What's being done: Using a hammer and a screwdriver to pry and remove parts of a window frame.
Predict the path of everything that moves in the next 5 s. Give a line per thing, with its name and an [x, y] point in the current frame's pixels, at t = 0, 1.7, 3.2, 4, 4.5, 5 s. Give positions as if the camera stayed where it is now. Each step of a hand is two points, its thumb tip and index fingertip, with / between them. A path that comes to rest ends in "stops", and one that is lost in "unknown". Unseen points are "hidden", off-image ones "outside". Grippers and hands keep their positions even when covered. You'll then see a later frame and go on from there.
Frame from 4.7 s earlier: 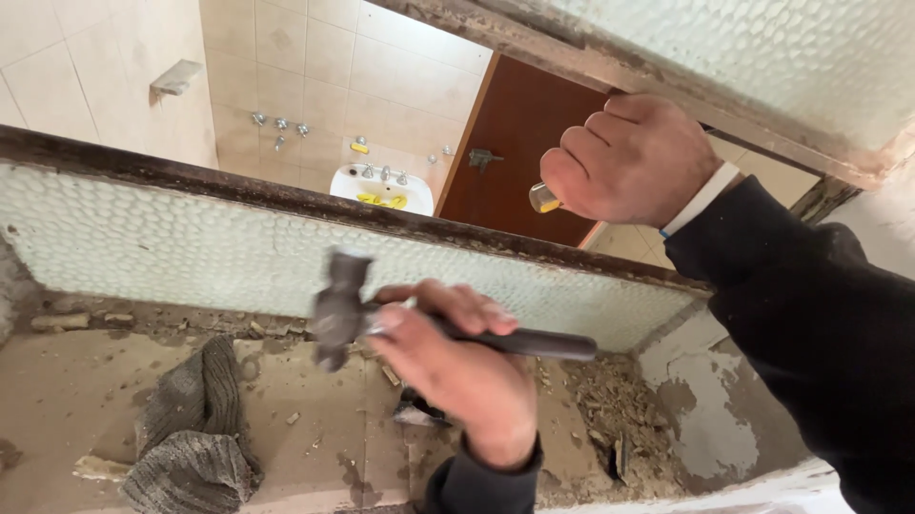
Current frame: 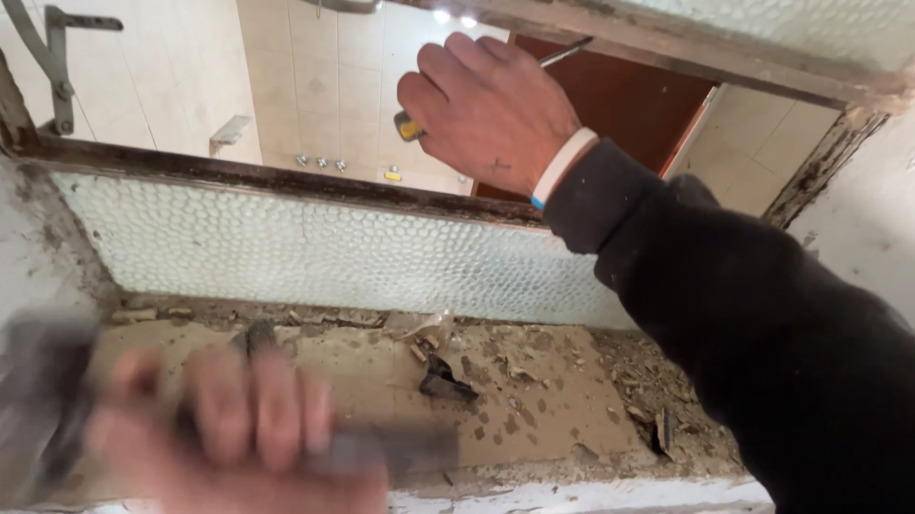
ball-peen hammer: [164, 421] [409, 401] [660, 383] [727, 478] [730, 490] [690, 486]
yellow-handled screwdriver: [479, 93] [569, 163] [646, 179] [704, 198] [699, 199] [692, 212]
left hand: [97, 422]/[147, 371] [419, 424]/[424, 394] [648, 402]/[619, 363] [841, 435]/[840, 417] outside [740, 448]/[760, 454]
right hand: [433, 122]/[440, 103] [517, 217]/[531, 180] [622, 183]/[612, 136] [668, 199]/[657, 155] [655, 180]/[660, 155] [647, 204]/[639, 166]

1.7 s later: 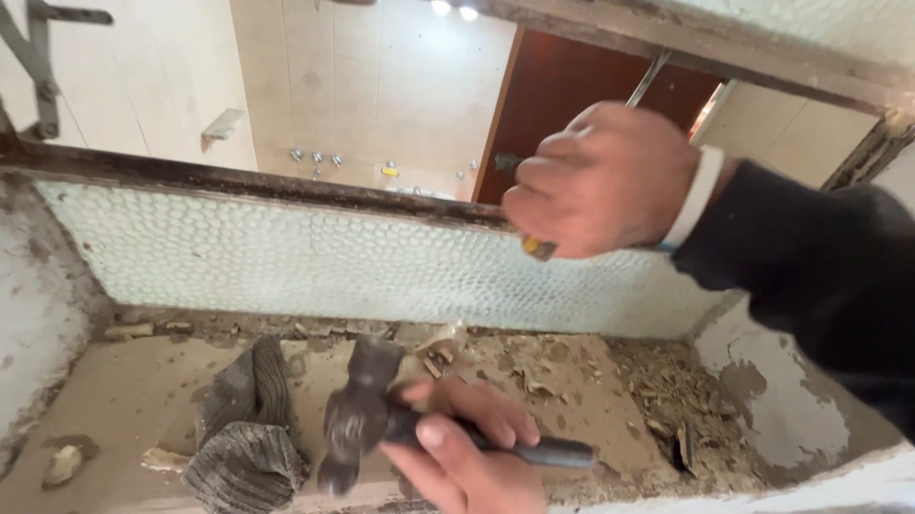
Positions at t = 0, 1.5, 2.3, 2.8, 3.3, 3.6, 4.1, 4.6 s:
ball-peen hammer: [412, 428] [701, 421] outside outside outside [728, 442] [679, 458] [652, 467]
yellow-handled screwdriver: [586, 168] [680, 189] [752, 212] [745, 214] [740, 229] [704, 204] [693, 222] [670, 219]
left hand: [423, 455]/[428, 420] [689, 442]/[652, 395] outside outside [798, 498]/[823, 508] [705, 415]/[717, 403] unknown
right hand: [528, 227]/[544, 187] [650, 193]/[643, 141] [709, 212]/[700, 164] [693, 191]/[703, 164] [685, 219]/[682, 176] [679, 200]/[676, 170] [655, 199]/[662, 170] [639, 239]/[619, 223]

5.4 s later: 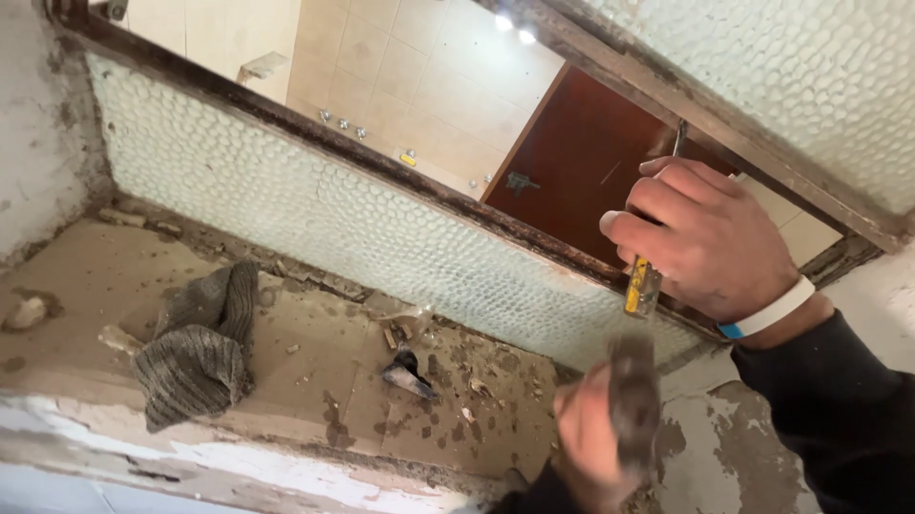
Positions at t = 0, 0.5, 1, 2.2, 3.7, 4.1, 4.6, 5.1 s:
ball-peen hammer: [629, 407] [602, 410] [613, 368] [567, 277] [453, 348] [524, 291] [480, 305] [471, 306]
yellow-handled screwdriver: [653, 240] [647, 240] [652, 231] [635, 158] [644, 199] [589, 299] [640, 222] [634, 201]
left hand: [643, 391]/[625, 369] [640, 390]/[601, 360] [647, 422]/[641, 416] [541, 260]/[549, 244] [435, 324]/[456, 318] [563, 281]/[527, 265] [480, 290]/[494, 276] [474, 281]/[496, 271]
right hand: [624, 243]/[620, 228] [620, 245]/[618, 231] [624, 246]/[617, 234] [642, 120]/[635, 72] [633, 178]/[621, 129] [561, 269]/[566, 255] [569, 216]/[611, 224] [592, 193]/[609, 201]

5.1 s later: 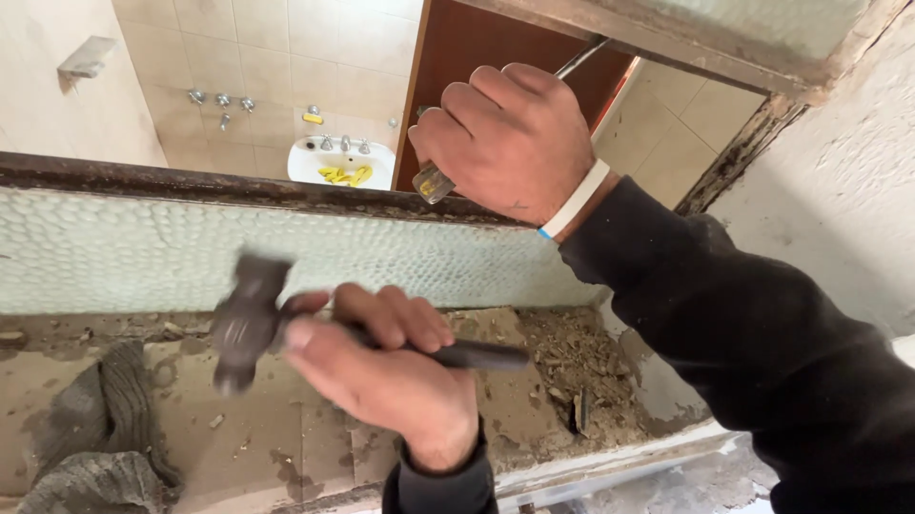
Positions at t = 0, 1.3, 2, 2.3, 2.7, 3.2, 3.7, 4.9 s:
ball-peen hammer: [322, 336] [193, 373] [259, 284] [287, 284] [270, 297] [291, 297] [348, 289] [405, 280]
yellow-handled screwdriver: [493, 131] [340, 111] [347, 113] [366, 115] [365, 129] [382, 129] [429, 122] [497, 124]
left hand: [310, 308]/[347, 276] [173, 364]/[234, 337] [219, 274]/[264, 241] [253, 260]/[304, 242] [238, 284]/[295, 282] [261, 274]/[302, 262] [331, 263]/[374, 269] [396, 258]/[437, 254]
right hand: [443, 135]/[463, 141] [263, 96]/[305, 107] [306, 141]/[304, 131] [325, 113]/[339, 132] [309, 139]/[339, 141] [326, 139]/[352, 146] [375, 131]/[392, 136] [443, 131]/[452, 137]

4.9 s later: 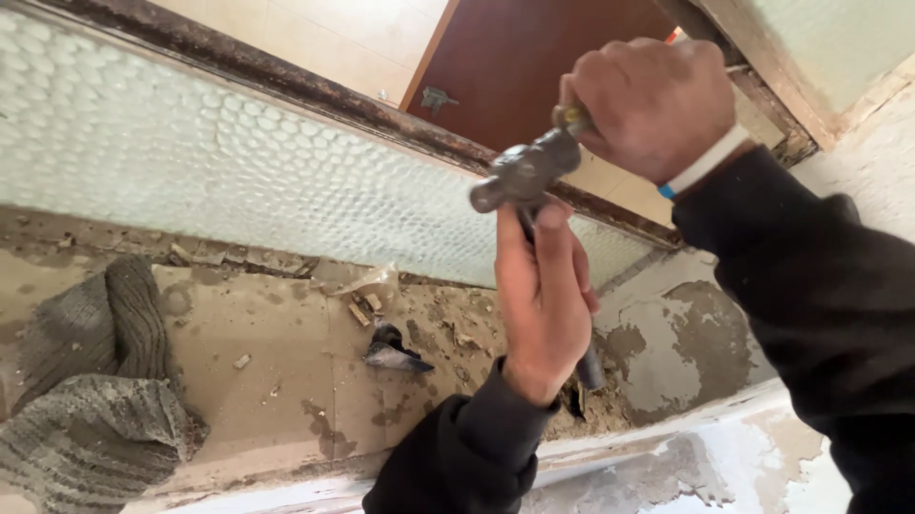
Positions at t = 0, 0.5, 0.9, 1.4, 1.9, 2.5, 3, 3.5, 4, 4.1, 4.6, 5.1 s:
ball-peen hammer: [540, 236] [498, 251] [559, 245] [533, 256] [520, 244] [470, 256] [512, 240] [582, 214] [604, 224] [579, 231] [593, 241] [586, 245]
yellow-handled screwdriver: [636, 100] [634, 123] [633, 125] [641, 126] [679, 151] [660, 116] [644, 104] [667, 100] [684, 114] [687, 129] [697, 140] [722, 134]
left hand: [550, 209]/[571, 215] [506, 243]/[522, 226] [582, 239]/[590, 235] [540, 255]/[557, 246] [525, 234]/[542, 231] [478, 252]/[502, 229] [518, 244]/[551, 238] [579, 202]/[582, 183] [583, 224]/[607, 209] [586, 217]/[603, 207] [606, 223]/[613, 204] [591, 234]/[609, 214]
right hand: [568, 100]/[587, 106] [565, 114]/[601, 135] [572, 123]/[605, 133] [577, 124]/[617, 135] [623, 149]/[663, 161] [596, 112]/[630, 118] [587, 121]/[604, 113] [603, 97]/[628, 103] [611, 136]/[645, 123] [629, 125]/[657, 111] [649, 138]/[679, 131] [667, 137]/[687, 130]

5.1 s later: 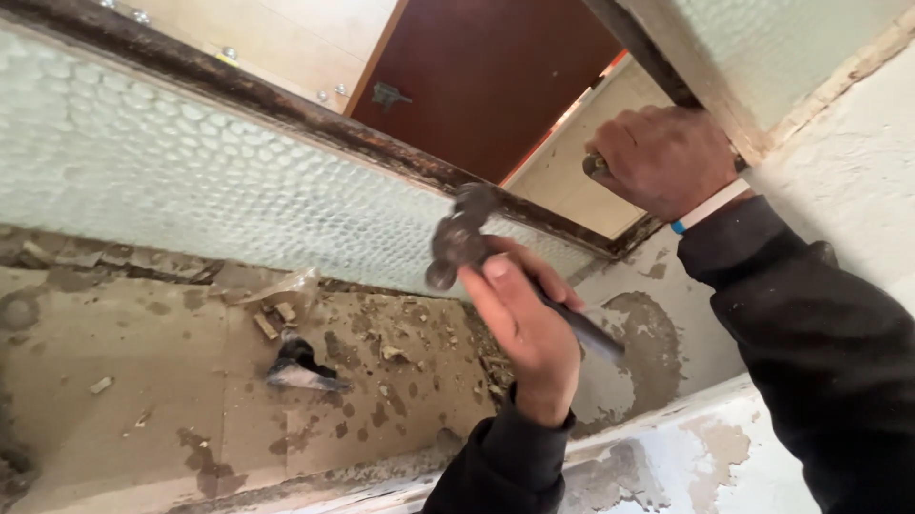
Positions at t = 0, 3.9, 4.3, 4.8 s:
ball-peen hammer: [500, 268] [462, 235] [461, 200] [550, 140]
yellow-handled screwdriver: [643, 161] [683, 56] [691, 65] [685, 46]
left hand: [504, 258]/[526, 237] [494, 249]/[504, 214] [523, 190]/[489, 172] [574, 161]/[535, 125]
right hand: [593, 160]/[611, 154] [709, 76]/[735, 47] [659, 104]/[704, 71] [661, 87]/[701, 52]

